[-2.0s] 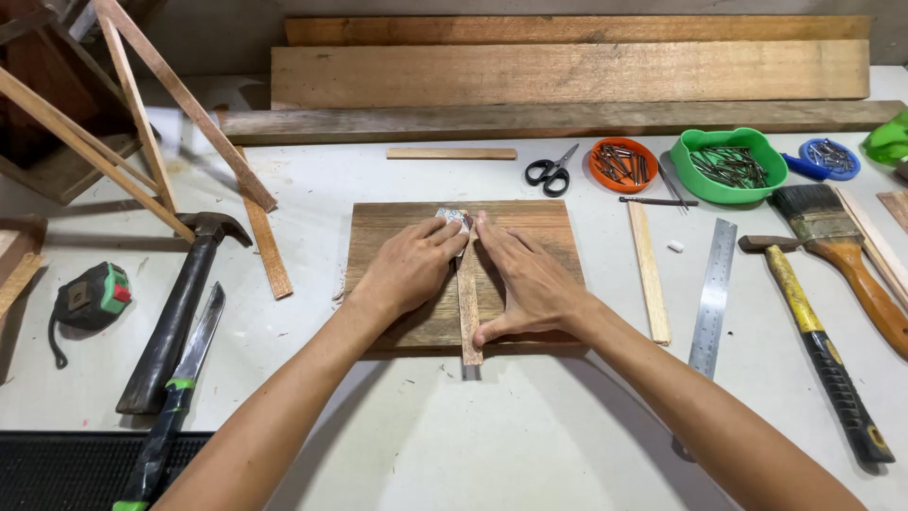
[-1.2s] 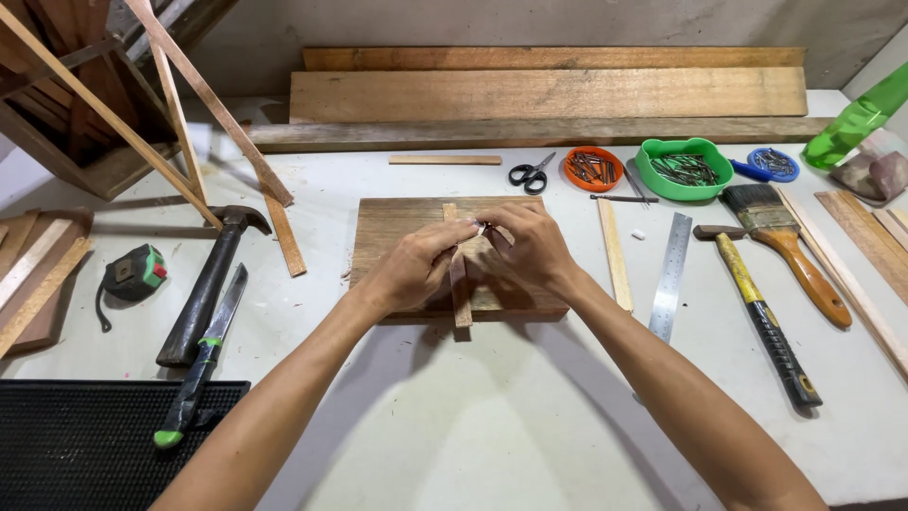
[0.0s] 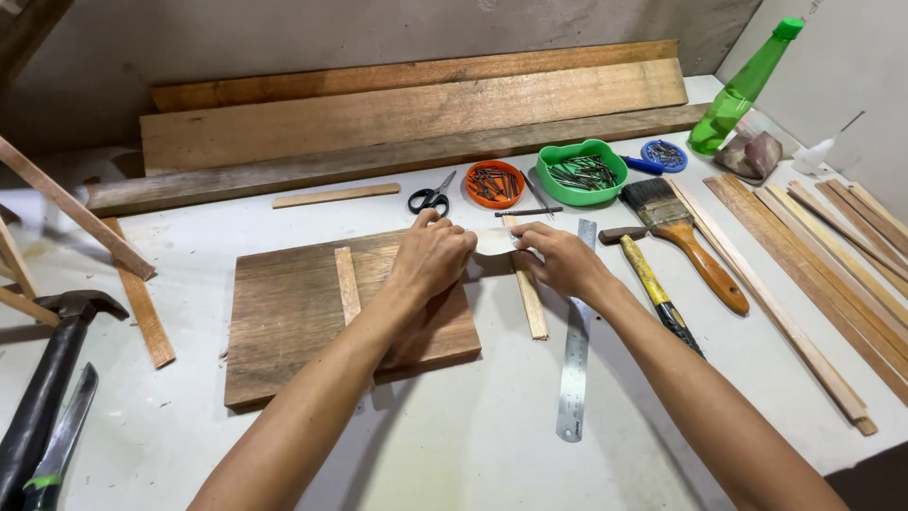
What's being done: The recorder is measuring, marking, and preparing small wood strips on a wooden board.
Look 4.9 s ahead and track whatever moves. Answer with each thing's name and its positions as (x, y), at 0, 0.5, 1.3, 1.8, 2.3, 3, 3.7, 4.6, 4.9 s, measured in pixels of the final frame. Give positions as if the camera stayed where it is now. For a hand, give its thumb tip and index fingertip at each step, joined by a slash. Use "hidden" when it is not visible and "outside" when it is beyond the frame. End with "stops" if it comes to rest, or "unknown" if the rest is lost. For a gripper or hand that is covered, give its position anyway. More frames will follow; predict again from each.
small folded sandpaper piece: (494, 243) (484, 226) (480, 240) stops
short thin wood strip: (352, 309) (352, 309) (352, 309) (352, 309) (359, 323) (333, 298) (293, 313) (341, 227) (350, 189)
left hand: (467, 239)/(460, 253) (446, 226)/(453, 233) (436, 252)/(429, 231) (340, 301)/(321, 293) (350, 332)/(326, 343) (322, 316)/(319, 292) (240, 362)/(269, 344) (297, 246)/(294, 232) (314, 197)/(314, 186)
right hand: (521, 259)/(524, 250) (508, 235)/(505, 230) (484, 247)/(475, 218) (386, 292)/(368, 265) (375, 322)/(353, 310) (342, 324)/(322, 286) (293, 339)/(287, 329) (372, 232)/(371, 223) (375, 195)/(378, 187)

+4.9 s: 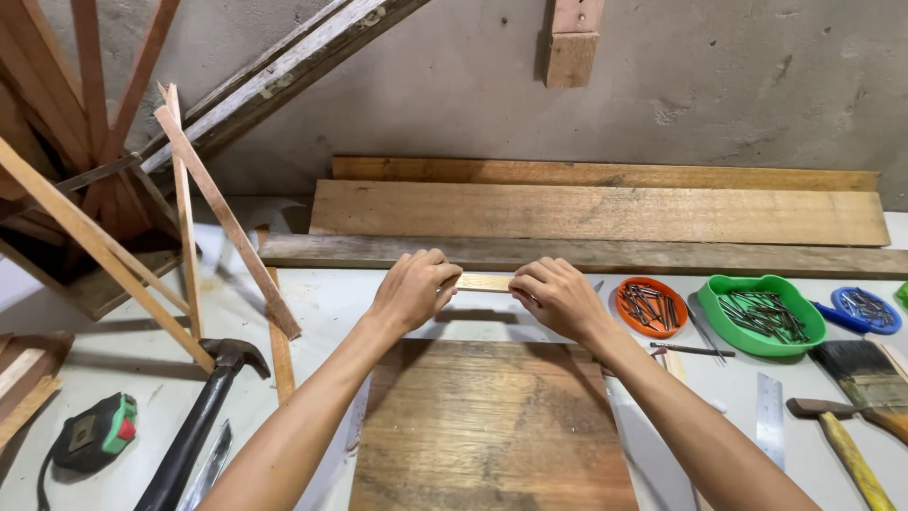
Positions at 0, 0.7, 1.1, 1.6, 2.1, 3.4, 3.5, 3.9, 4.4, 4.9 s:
left hand: (454, 289)/(455, 278) (453, 276)/(455, 265) (449, 276)/(452, 273) (459, 278)/(453, 271) (465, 331)/(435, 342) (814, 502)/(814, 451) outside/(888, 487) outside outside outside
right hand: (513, 296)/(517, 288) (506, 281)/(504, 274) (510, 282)/(510, 279) (517, 286)/(523, 285) (525, 348)/(536, 342) outside outside outside outside outside

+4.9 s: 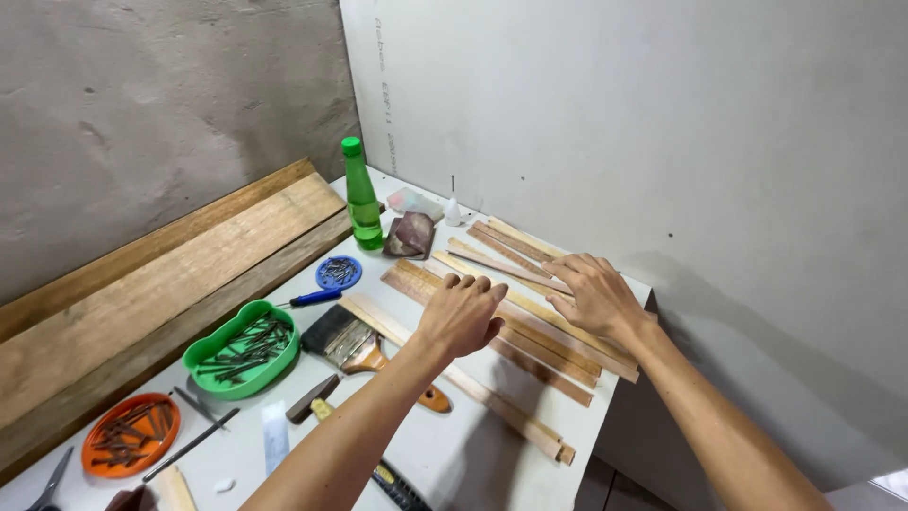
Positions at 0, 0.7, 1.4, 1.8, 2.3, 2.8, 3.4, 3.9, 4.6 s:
short brown wood strip: (522, 241) (522, 241) (530, 221) (520, 204) (488, 208) (511, 220) (514, 234) stops
left hand: (499, 323)/(494, 295) (515, 229)/(519, 214) (512, 216)/(513, 198) (499, 202)/(498, 199) (466, 213)/(466, 216) (493, 223)/(494, 215) (497, 236)/(496, 237) (492, 231)/(492, 231) (503, 222)/(511, 205)
right hand: (549, 299)/(546, 267) (545, 239)/(538, 222) (548, 225)/(547, 223) (545, 205)/(542, 201) (506, 210)/(504, 198) (526, 234)/(529, 224) (534, 252)/(533, 251) (530, 245)/(525, 242) (534, 231)/(532, 229)

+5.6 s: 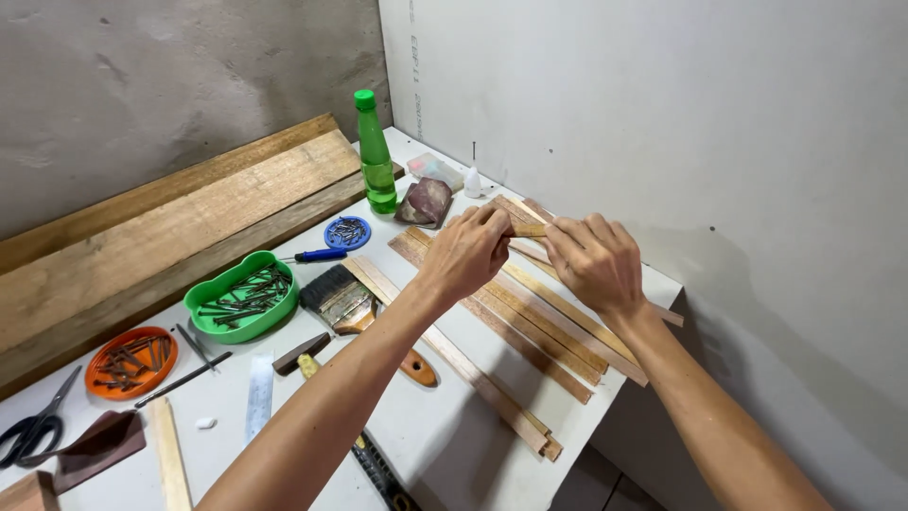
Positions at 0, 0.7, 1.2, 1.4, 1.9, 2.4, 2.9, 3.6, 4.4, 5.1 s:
short speckled wood strip: (528, 229) (409, 306) (313, 409) (271, 444) outside outside outside outside outside outside
left hand: (507, 240)/(502, 234) (375, 348)/(377, 322) (270, 482)/(269, 447) outside/(219, 494) outside outside outside outside outside outside
right hand: (549, 242)/(551, 231) (439, 327)/(435, 318) (336, 434)/(330, 427) (291, 472)/(283, 467) outside outside outside outside outside outside

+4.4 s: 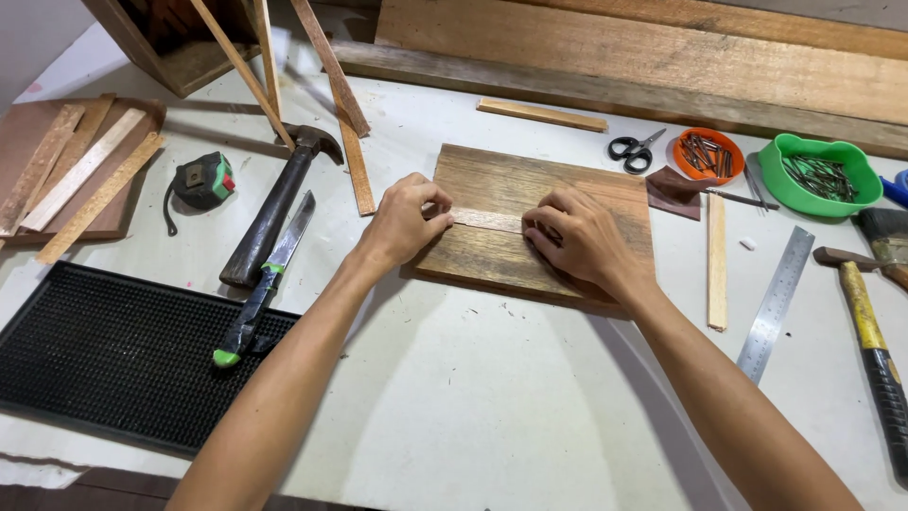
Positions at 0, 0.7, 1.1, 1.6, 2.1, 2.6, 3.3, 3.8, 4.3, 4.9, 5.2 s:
short speckled wood strip: (491, 220) (493, 219) (493, 219) (493, 219) (493, 219) (493, 219) (493, 219) (499, 227) (508, 230) (499, 224) (506, 233)
knife with black and green handle: (270, 275) (270, 275) (270, 275) (244, 279) (246, 270) (306, 220) (404, 225) (407, 254) (410, 241) stops
left hand: (452, 219)/(449, 212) (378, 246)/(371, 210) (215, 291)/(196, 258) (204, 312)/(169, 304) (197, 312)/(174, 288) (272, 287)/(258, 246) (387, 256)/(388, 220) (392, 265)/(391, 232) (394, 254)/(398, 226) (389, 258)/(398, 228) (386, 243)/(394, 220)
right hand: (529, 232)/(529, 222) (462, 237)/(444, 202) (266, 278)/(233, 250) (235, 287)/(214, 266) (227, 280)/(208, 262) (293, 253)/(272, 228) (420, 234)/(410, 209) (433, 218)/(438, 216) (427, 209)/(441, 208) (428, 218)/(441, 212) (424, 206)/(434, 204)

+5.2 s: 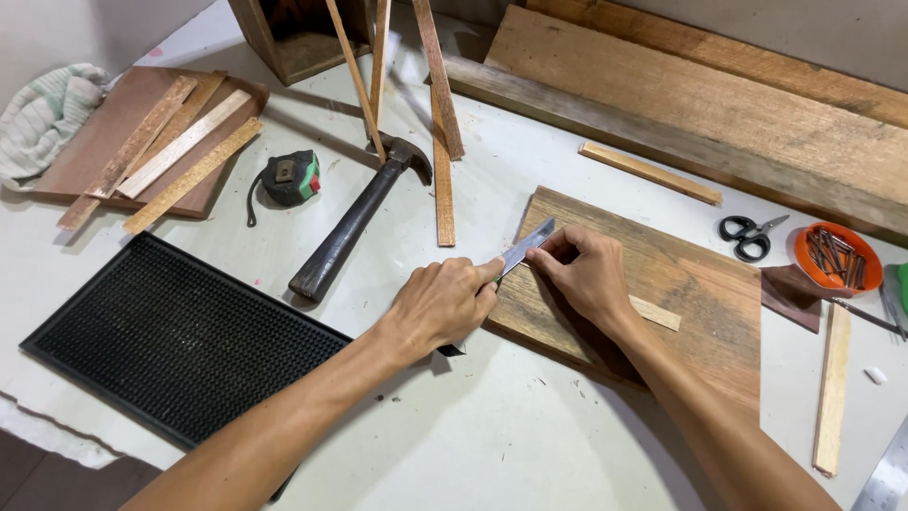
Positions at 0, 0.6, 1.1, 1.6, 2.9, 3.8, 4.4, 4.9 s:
short speckled wood strip: (594, 291) (584, 272) (586, 277) (593, 282) (584, 278) (583, 275) (585, 282) (592, 288)
knife with black and green handle: (497, 273) (499, 293) (494, 286) (492, 279) (500, 287) (501, 298) (496, 289) (495, 283)
left hand: (490, 287)/(500, 262) (493, 307)/(501, 283) (488, 301)/(498, 276) (492, 295)/(498, 268) (497, 305)/(509, 271) (502, 312)/(507, 276) (492, 302)/(503, 267) (488, 299)/(500, 263)
right hand: (531, 253)/(541, 253) (534, 269)/(543, 258) (530, 264)/(545, 256) (534, 258)/(548, 253) (543, 270)/(558, 267) (549, 268)/(551, 263) (536, 266)/(540, 261) (530, 261)/(539, 261)

